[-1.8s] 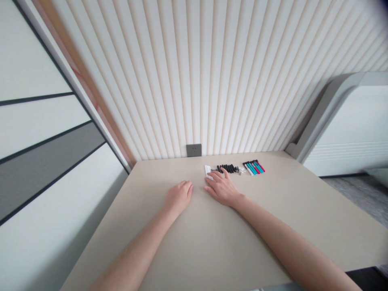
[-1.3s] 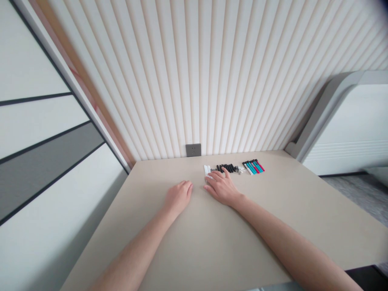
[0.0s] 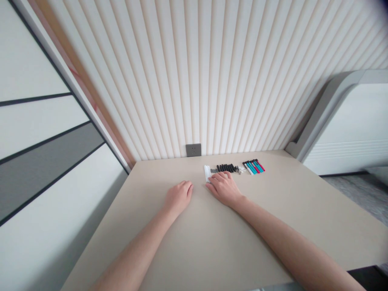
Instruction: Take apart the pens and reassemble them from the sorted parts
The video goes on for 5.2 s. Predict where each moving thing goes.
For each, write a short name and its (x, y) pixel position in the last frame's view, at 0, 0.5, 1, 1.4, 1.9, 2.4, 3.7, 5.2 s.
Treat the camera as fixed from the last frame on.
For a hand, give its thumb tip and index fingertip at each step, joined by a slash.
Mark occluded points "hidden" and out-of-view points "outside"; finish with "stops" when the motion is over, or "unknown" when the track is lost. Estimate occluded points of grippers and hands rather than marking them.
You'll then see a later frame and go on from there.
red pen barrel: hidden hidden hidden (200, 181) (202, 184) (201, 187) (207, 186) (233, 159)
left hand: (192, 187)/(192, 190) (192, 185)/(194, 185) (203, 196)/(207, 190) (195, 184)/(198, 179) (196, 190)/(201, 187) (199, 193)/(200, 191) stops
right hand: (208, 185)/(209, 182) (208, 185)/(207, 181) (202, 197)/(198, 188) (210, 182)/(209, 181) (212, 180)/(208, 180) (209, 185)/(206, 180) (210, 185)/(206, 181) (234, 164)/(233, 152)

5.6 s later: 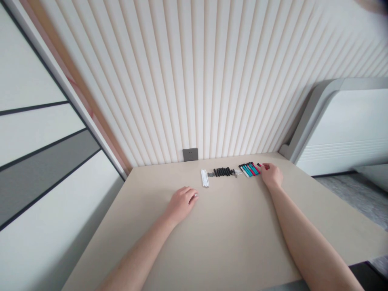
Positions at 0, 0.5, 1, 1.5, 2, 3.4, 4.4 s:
right hand: (263, 167)/(263, 165) (261, 168)/(258, 166) (258, 163)/(254, 160) (205, 194)/(199, 192) (205, 198)/(203, 197) (243, 167)/(243, 170) (206, 197)/(203, 201)

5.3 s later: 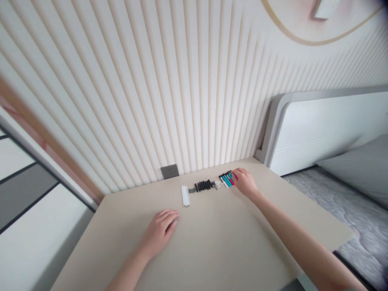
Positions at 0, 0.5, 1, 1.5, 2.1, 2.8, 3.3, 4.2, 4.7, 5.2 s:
red pen barrel: (237, 177) (239, 173) (242, 170) (243, 168) (226, 172) (176, 204) (178, 212) (168, 212) (173, 212) (174, 213)
left hand: (176, 223)/(182, 217) (173, 224)/(177, 214) (183, 208)/(183, 200) (188, 205)/(187, 192) (190, 205)/(194, 192) (173, 216)/(179, 206) (179, 218)/(185, 214) (175, 215)/(179, 207) (178, 214)/(182, 210) (180, 216)/(184, 213)
right hand: (233, 175)/(230, 175) (238, 178)/(234, 177) (239, 176)/(236, 177) (240, 177)/(237, 177) (223, 184)/(216, 181) (193, 210)/(187, 206) (195, 206)/(191, 206) (224, 188)/(223, 189) (192, 207)/(189, 207) (189, 212)/(186, 209)

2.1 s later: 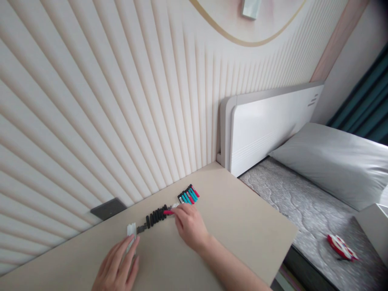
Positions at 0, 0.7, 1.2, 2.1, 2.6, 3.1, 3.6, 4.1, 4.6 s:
red pen barrel: (170, 213) (96, 289) outside outside outside outside outside outside outside
white ink refill: hidden hidden hidden hidden hidden hidden hidden (135, 244) (143, 242)
left hand: (136, 258)/(140, 239) outside/(116, 270) (115, 290)/(126, 279) (107, 290)/(114, 275) (112, 287)/(121, 276) (116, 288)/(125, 279) (113, 288)/(121, 276) (115, 290)/(124, 279) (116, 290)/(126, 280)
right hand: (177, 216)/(170, 212) (138, 267)/(130, 264) (144, 257)/(139, 258) (185, 212)/(185, 212) (132, 269)/(130, 269) (129, 277)/(125, 273) (143, 264)/(137, 255) (140, 269)/(136, 260) (153, 250)/(153, 252)

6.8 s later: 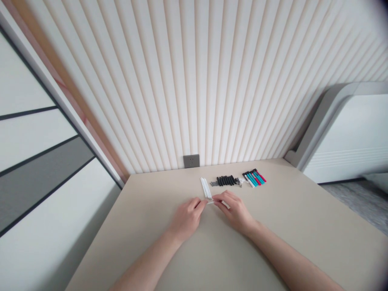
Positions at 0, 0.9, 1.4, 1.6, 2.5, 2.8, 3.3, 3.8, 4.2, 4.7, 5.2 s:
left hand: (201, 209)/(208, 204) (202, 205)/(203, 208) (202, 204)/(203, 207) (202, 204)/(202, 206) (201, 203)/(201, 206) (202, 204)/(201, 204) (202, 204)/(202, 206) stops
right hand: (218, 202)/(212, 200) (224, 192)/(218, 189) (217, 191)/(213, 186) (218, 191)/(214, 187) (217, 194)/(213, 186) (218, 194)/(214, 188) (218, 193)/(216, 193) (221, 192)/(218, 194) (221, 195)/(215, 195) (222, 194)/(216, 192) (224, 192)/(221, 192)

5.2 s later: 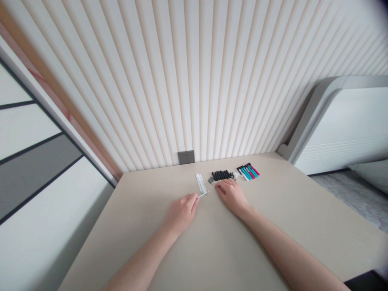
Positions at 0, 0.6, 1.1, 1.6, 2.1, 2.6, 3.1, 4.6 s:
small metal spring: hidden hidden hidden (216, 187) (210, 192) stops
right hand: (219, 187)/(216, 187) (218, 181)/(216, 180) (218, 180)/(216, 180) (219, 187)/(219, 189) (215, 192)/(214, 193) (215, 191)/(214, 193) (214, 193)/(212, 194) (218, 184)/(215, 181)

